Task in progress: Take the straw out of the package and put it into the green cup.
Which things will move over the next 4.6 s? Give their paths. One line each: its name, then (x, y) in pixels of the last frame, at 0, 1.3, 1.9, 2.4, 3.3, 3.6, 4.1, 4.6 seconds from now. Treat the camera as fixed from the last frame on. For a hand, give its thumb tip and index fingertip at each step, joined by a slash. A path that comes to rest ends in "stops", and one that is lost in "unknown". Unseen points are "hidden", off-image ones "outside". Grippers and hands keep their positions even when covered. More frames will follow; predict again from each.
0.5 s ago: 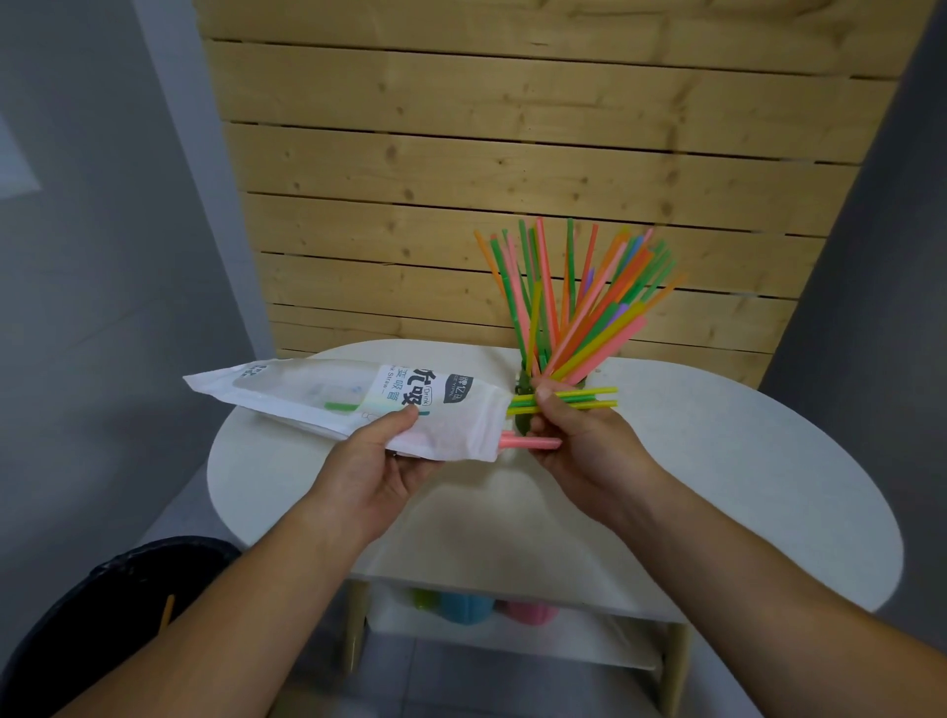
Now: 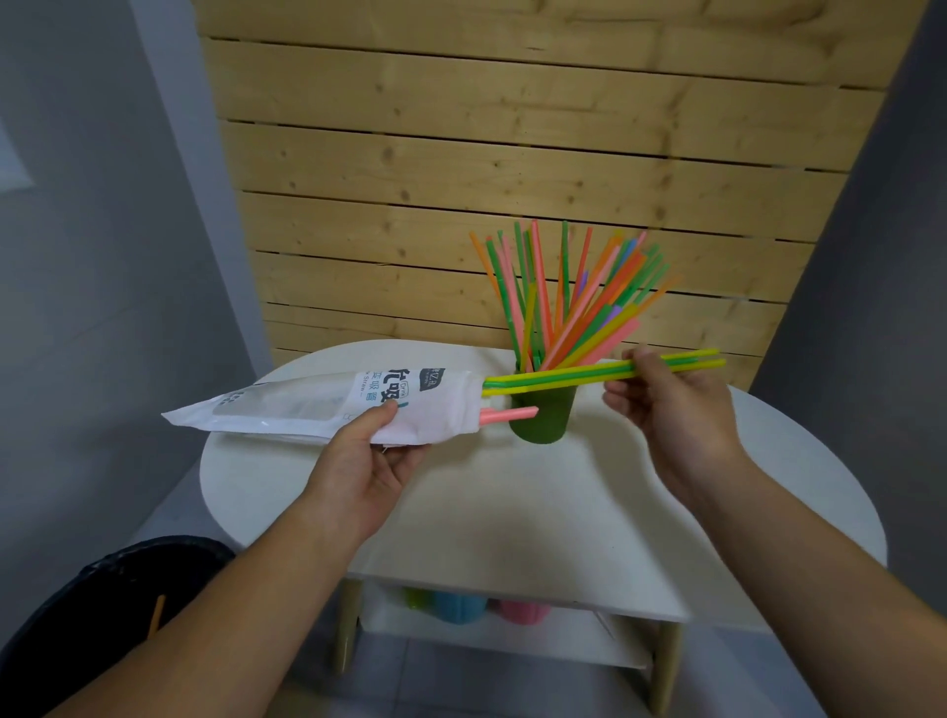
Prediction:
white plastic straw package: (329, 409) (339, 407) (341, 408) (338, 406) (350, 338) (343, 327) (320, 338) (332, 364)
bunch of yellow and green straws: (599, 372) (607, 336) (596, 345) (591, 349) (583, 359) stops
bunch of pink and green straws: (500, 416) (508, 435) (512, 437) (511, 433) (366, 381) (358, 372) (438, 404) (506, 415)
left hand: (404, 406)/(402, 391) (411, 411)/(407, 395) (414, 412)/(410, 394) (411, 407)/(407, 392) (451, 416)/(448, 375) (447, 410)/(441, 361) (422, 389)/(417, 348) (413, 390)/(404, 357)
right hand: (639, 348)/(619, 360) (622, 302)/(623, 331) (594, 318)/(598, 326) (583, 358)/(618, 349) (531, 428)/(506, 459) (532, 421)/(506, 452) (528, 425)/(524, 428) (529, 402)/(520, 411)

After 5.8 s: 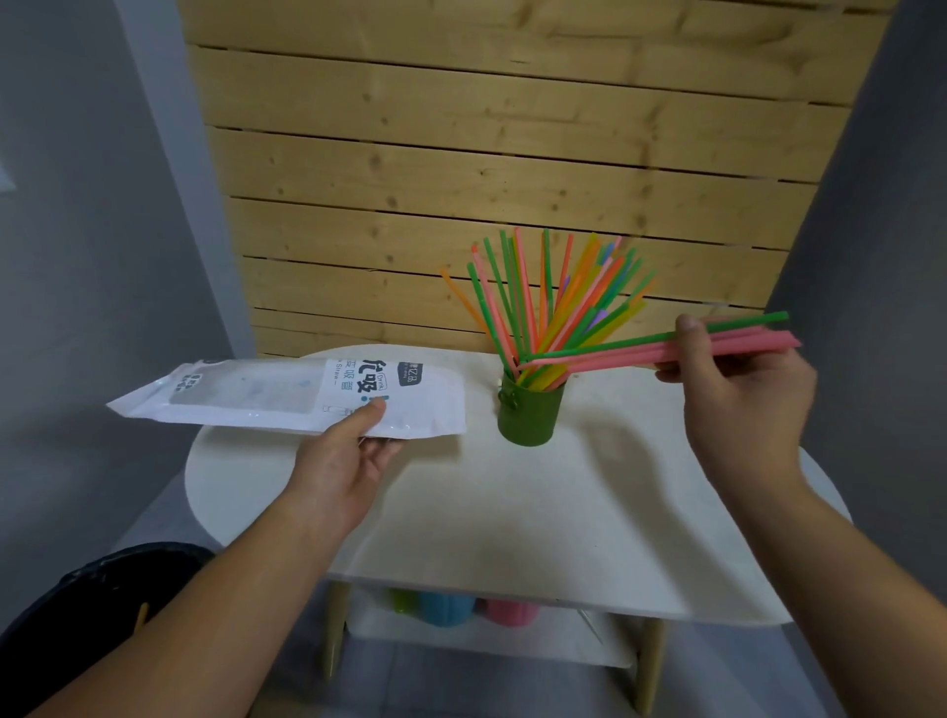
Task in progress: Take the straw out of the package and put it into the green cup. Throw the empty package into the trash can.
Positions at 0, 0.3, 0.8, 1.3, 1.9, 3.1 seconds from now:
white plastic straw package: (296, 395) (310, 396) (314, 397) (317, 397) (334, 397) (118, 671)
bunch of pink and green straws: (658, 348) (617, 349) (567, 353) (559, 344) (557, 351) hidden
left hand: (388, 406)/(376, 383) (397, 413)/(389, 390) (398, 417)/(390, 391) (401, 417)/(393, 390) (407, 420)/(398, 390) (110, 683)/(128, 688)
right hand: (692, 313)/(683, 330) (629, 316)/(627, 333) (558, 332)/(566, 352) (540, 332)/(547, 349) (518, 360)/(536, 366) (232, 624)/(227, 649)

